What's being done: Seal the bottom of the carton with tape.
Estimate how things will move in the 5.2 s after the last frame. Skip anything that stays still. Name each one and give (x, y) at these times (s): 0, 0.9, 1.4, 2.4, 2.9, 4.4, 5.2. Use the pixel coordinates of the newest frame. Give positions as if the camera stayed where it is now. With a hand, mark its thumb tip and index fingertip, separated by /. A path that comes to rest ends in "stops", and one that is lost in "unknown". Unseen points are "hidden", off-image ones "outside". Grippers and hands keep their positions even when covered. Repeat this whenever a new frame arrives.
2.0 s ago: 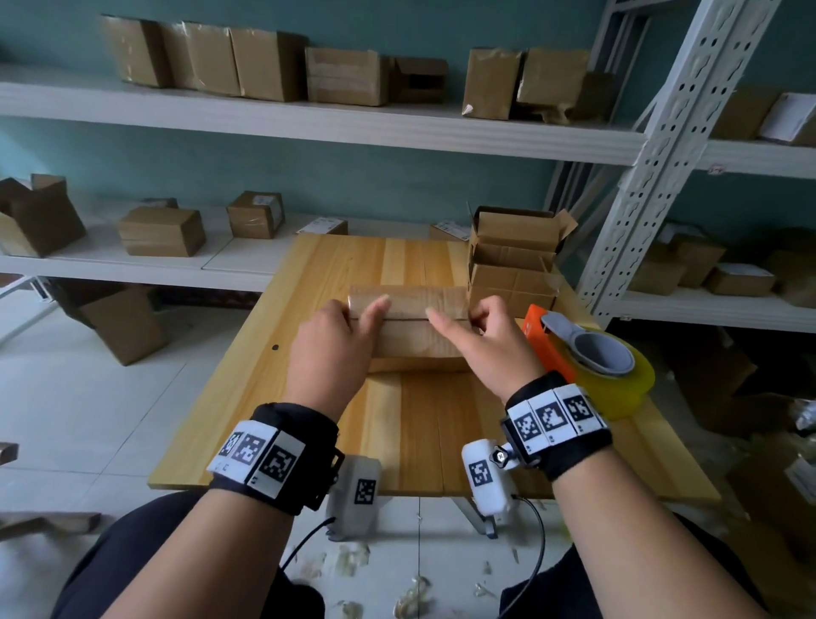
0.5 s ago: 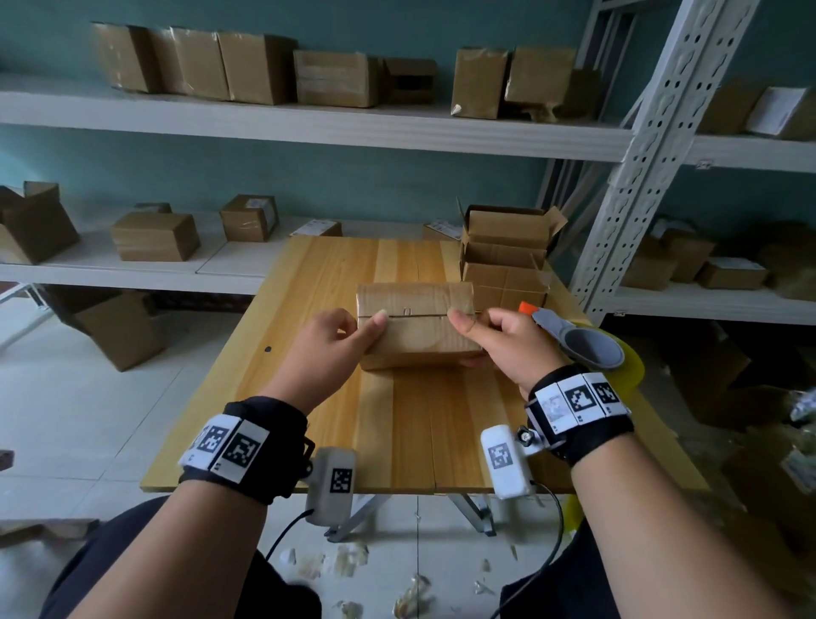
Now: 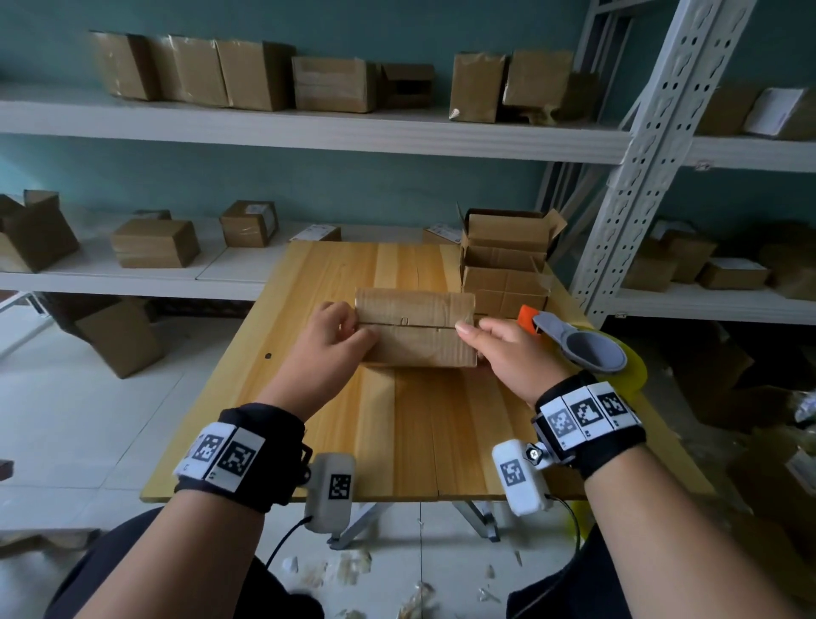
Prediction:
small brown cardboard carton: (416, 328) (421, 342) (421, 337) (389, 311) (387, 286) (420, 335) (409, 338)
left hand: (376, 316)/(351, 340) (404, 330)/(367, 346) (384, 320)/(364, 356) (377, 306)/(359, 278) (318, 274)/(332, 260) (379, 314)/(369, 350) (370, 323)/(359, 350)
right hand: (460, 319)/(476, 357) (442, 326)/(460, 340) (456, 316)/(481, 352) (412, 381)/(445, 359) (417, 346)/(452, 241) (445, 314)/(486, 349) (449, 319)/(474, 359)

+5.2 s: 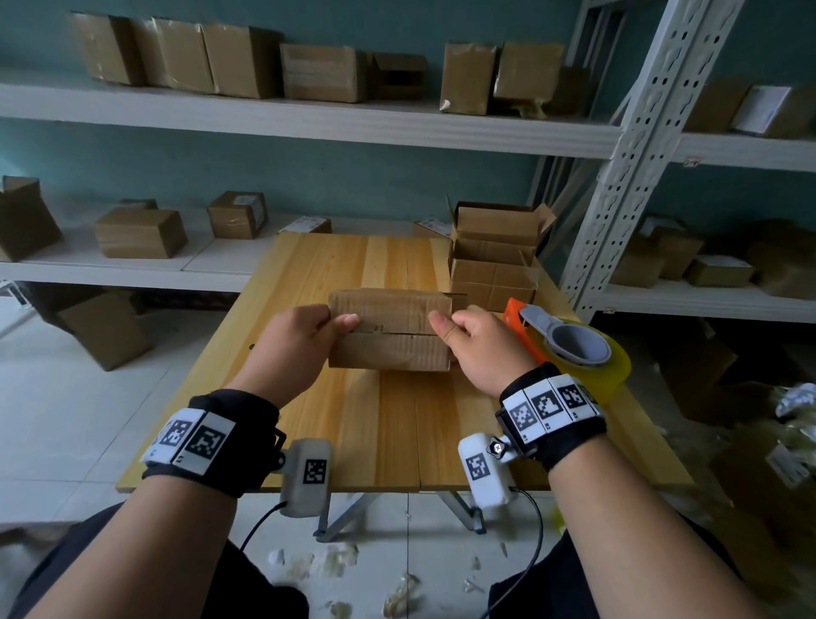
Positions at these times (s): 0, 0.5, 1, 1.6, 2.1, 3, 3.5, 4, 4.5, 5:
small brown cardboard carton: (394, 329) (399, 329) (403, 316) (409, 321) (403, 311) (379, 319) (402, 317) (402, 316) (391, 316) (372, 307)
left hand: (354, 313)/(343, 342) (386, 355)/(342, 332) (373, 311)/(346, 356) (375, 322)/(358, 321) (362, 306)/(338, 296) (316, 292)/(326, 305) (338, 302)/(351, 327) (361, 285)/(358, 336) (361, 286)/(362, 327) (322, 276)/(313, 285)
right hand: (434, 311)/(459, 351) (413, 345)/(435, 345) (424, 313)/(452, 348) (421, 337)/(456, 367) (426, 339)/(431, 355) (416, 349)/(436, 343) (397, 353)/(423, 275) (400, 336)/(413, 266) (388, 350)/(386, 296) (404, 329)/(419, 263)

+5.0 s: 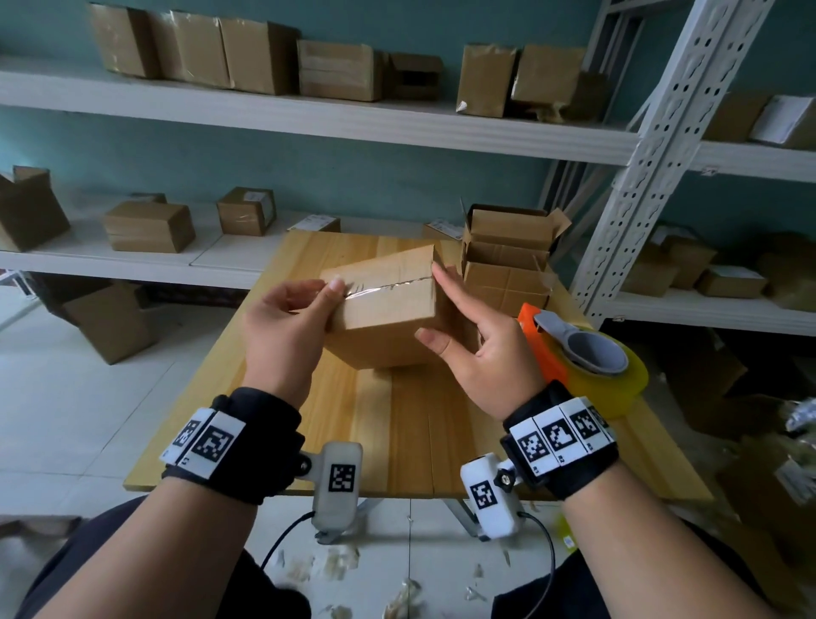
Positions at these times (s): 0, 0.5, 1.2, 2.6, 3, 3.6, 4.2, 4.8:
small brown cardboard carton: (389, 309) (411, 312) (411, 294) (418, 327) stops
left hand: (339, 276)/(328, 284) (349, 300)/(330, 259) (306, 252)/(350, 275) (370, 317)/(384, 321) (380, 306)/(377, 301) (404, 303)/(372, 335) (350, 266)/(352, 335) (241, 267)/(315, 294)
right hand: (422, 332)/(439, 265) (446, 324)/(469, 293) (453, 336)/(469, 306) (453, 316)/(451, 325) (448, 316)/(448, 333) (446, 320)/(471, 352) (450, 298)/(455, 323) (568, 267)/(510, 292)

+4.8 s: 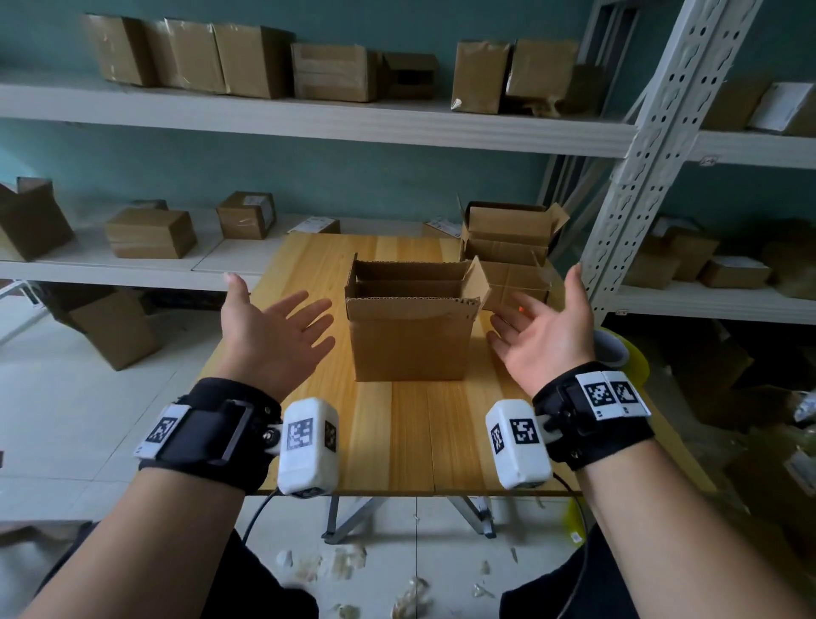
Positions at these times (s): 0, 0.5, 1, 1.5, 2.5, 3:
small brown cardboard carton: (412, 324) (412, 324) (412, 324) (408, 326) (377, 208) (386, 250)
left hand: (240, 271)/(313, 295) (235, 274)/(311, 293) (242, 275)/(315, 293) (304, 288)/(353, 313) (324, 182)/(340, 200) (331, 246)/(348, 258)
right hand: (565, 262)/(509, 289) (563, 267)/(515, 287) (575, 273)/(524, 276) (510, 264)/(475, 302) (402, 171)/(419, 194) (417, 208)/(426, 249)

